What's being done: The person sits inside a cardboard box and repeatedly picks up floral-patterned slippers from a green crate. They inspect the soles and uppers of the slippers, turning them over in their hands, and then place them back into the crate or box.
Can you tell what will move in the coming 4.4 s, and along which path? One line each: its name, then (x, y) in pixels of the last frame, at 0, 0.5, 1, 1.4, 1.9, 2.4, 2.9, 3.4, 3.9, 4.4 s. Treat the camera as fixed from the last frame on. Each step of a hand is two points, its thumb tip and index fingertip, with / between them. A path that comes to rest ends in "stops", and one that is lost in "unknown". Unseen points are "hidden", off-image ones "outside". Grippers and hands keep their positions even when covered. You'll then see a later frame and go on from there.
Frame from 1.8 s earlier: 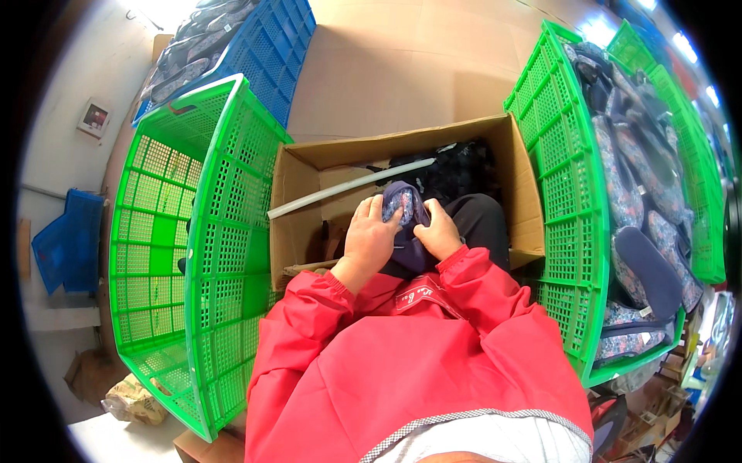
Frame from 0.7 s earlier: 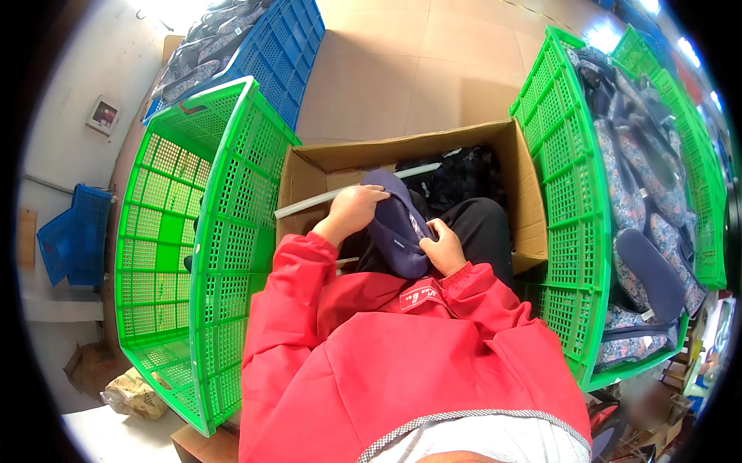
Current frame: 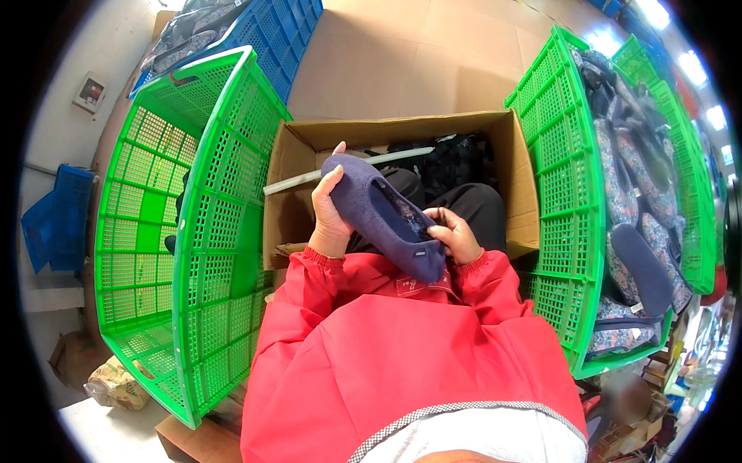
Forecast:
navy slipper with floral lining: (383, 216) (380, 222) (408, 213) (436, 217) (275, 118) hidden hidden hidden hidden hidden
floral slipper with navy sole: (641, 269) (641, 269) (641, 269) (641, 269) (641, 269) (641, 269) (641, 269) (641, 269) (641, 269) (638, 292)
small metal thread snips: hidden hidden (477, 194) (486, 198) (495, 202) (494, 200) (487, 203) (476, 211) hidden hidden
left hand: (336, 165)/(345, 147) (341, 166)/(347, 168) (339, 165)/(346, 173) (385, 211)/(387, 203) (257, 178)/(244, 166) (243, 170)/(228, 158) (384, 195)/(387, 188) (479, 228)/(487, 222) (584, 256)/(610, 242) (612, 269)/(633, 263)
right hand: (433, 227)/(425, 217) (427, 237)/(416, 215) (455, 192)/(454, 187) (497, 192)/(487, 185) (484, 197)/(482, 191) (482, 198)/(479, 191) (475, 204)/(471, 197) (460, 208)/(456, 201) (464, 203)/(459, 196) (466, 205)/(461, 197)

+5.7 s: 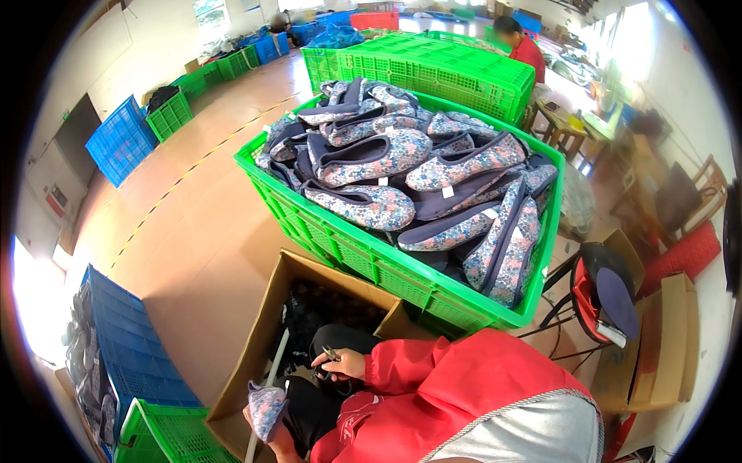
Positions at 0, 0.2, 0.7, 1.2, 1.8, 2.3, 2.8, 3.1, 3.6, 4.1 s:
floral slipper with navy sole: (265, 410) (256, 421) (268, 427) (275, 430) (277, 430) stops
left hand: (274, 405)/(268, 401) (278, 410)/(269, 403) (289, 416)/(276, 410) (285, 418)/(270, 412) (287, 422)/(273, 416) (289, 426)/(278, 418) (291, 426)/(282, 420) (290, 424)/(282, 419) (287, 419)/(279, 415) (286, 417)/(279, 416)

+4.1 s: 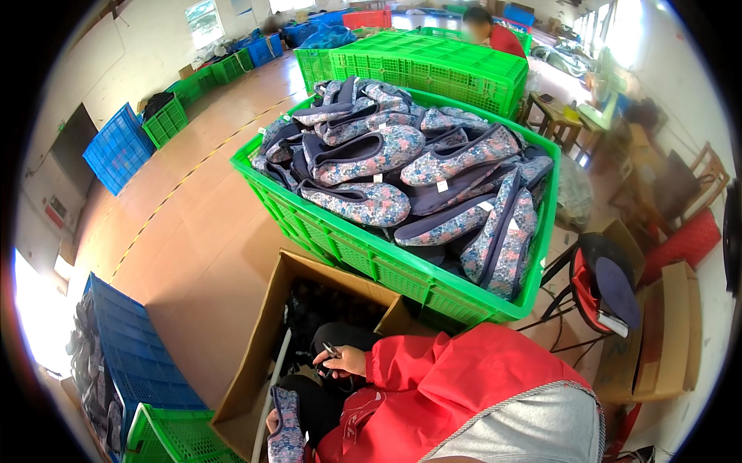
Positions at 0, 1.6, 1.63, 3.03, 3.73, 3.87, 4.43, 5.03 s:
floral slipper with navy sole: (285, 427) (319, 427) stops
left hand: (290, 416)/(283, 415) (306, 418)/(290, 402) stops

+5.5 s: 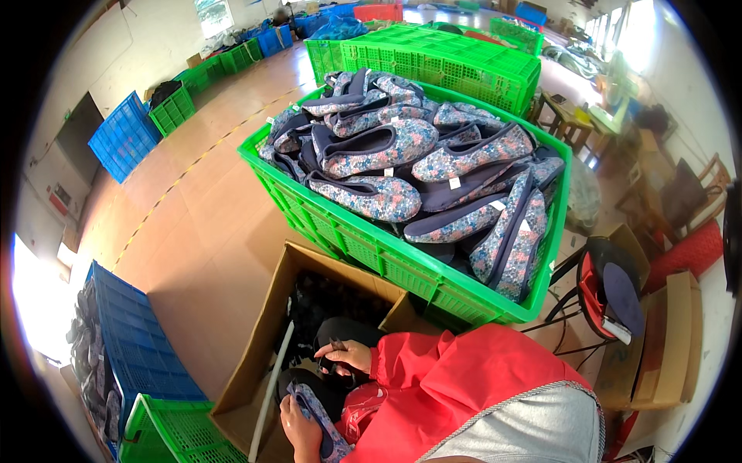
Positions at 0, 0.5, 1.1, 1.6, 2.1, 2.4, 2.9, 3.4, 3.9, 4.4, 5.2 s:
floral slipper with navy sole: (319, 422) (322, 428) (324, 437) (325, 434) stops
small metal thread snips: (337, 345) (338, 346) (341, 346) (343, 353) (334, 360) (318, 366) (315, 377) (312, 381) (317, 379) (300, 373) (309, 385)
left hand: (308, 415)/(293, 397) (306, 415)/(293, 398) (304, 410)/(297, 400) (310, 406)/(301, 393) (310, 401)/(302, 390) (301, 395)/(300, 392) (298, 389)/(298, 390) (296, 382)/(294, 383) (285, 376)/(285, 377) (282, 392)/(277, 386) (304, 399)/(299, 403)
right hand: (329, 355)/(317, 356) (329, 359)/(318, 357) (332, 359)/(323, 360) (335, 366)/(326, 364) (326, 375)/(319, 372) (315, 371)/(312, 365) (314, 377)/(319, 372) (315, 382)/(318, 376) (320, 381)/(324, 379) (303, 374)/(305, 372) (310, 384)/(313, 386)

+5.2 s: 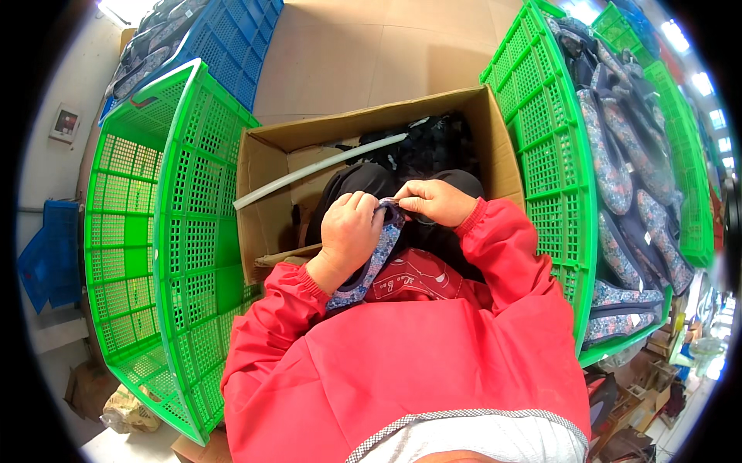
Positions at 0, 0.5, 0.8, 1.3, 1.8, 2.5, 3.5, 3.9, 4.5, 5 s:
small metal thread snips: (397, 203) (396, 202) (397, 204) (435, 209) (424, 210) (414, 204) (407, 203) (405, 204) stops
left hand: (381, 210)/(374, 208) (381, 209)/(375, 208) (382, 210)/(376, 208) (387, 216)/(388, 203) (384, 215)/(396, 203) (401, 219)/(392, 212) (396, 214)/(389, 212) stops
right hand: (401, 203)/(397, 207) (399, 205)/(399, 209) (403, 200)/(401, 204) (420, 216)/(417, 217) (412, 216)/(408, 201) (405, 213)/(400, 200) (398, 213)/(394, 201) (398, 213)/(393, 203) (395, 211)/(391, 201) (393, 211)/(389, 200)

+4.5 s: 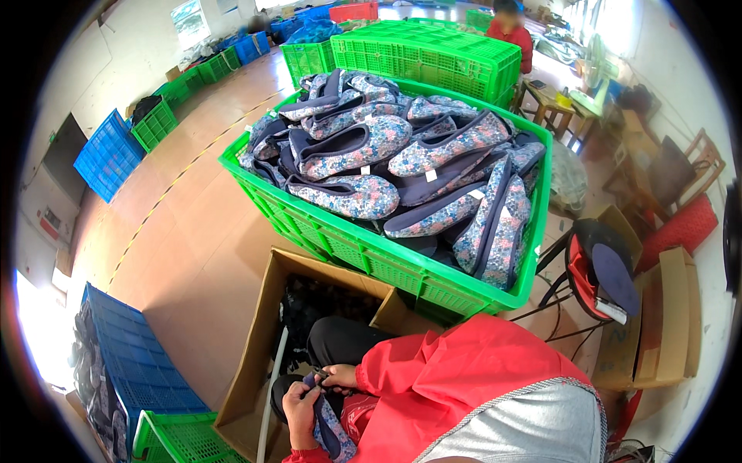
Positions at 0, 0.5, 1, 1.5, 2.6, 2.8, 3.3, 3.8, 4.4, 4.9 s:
left hand: (318, 391)/(314, 395) (317, 392)/(313, 395) (318, 392)/(313, 395) (317, 392)/(313, 396) (319, 391)/(315, 395) (313, 389)/(308, 393) (302, 379)/(306, 382) (301, 376)/(300, 380) stops
right hand: (322, 384)/(315, 381) (321, 385)/(314, 381) (323, 386)/(315, 382) (322, 386)/(316, 382) (323, 384)/(317, 381) (327, 378)/(318, 373) (327, 373)/(328, 373) (314, 383)/(320, 383) stops

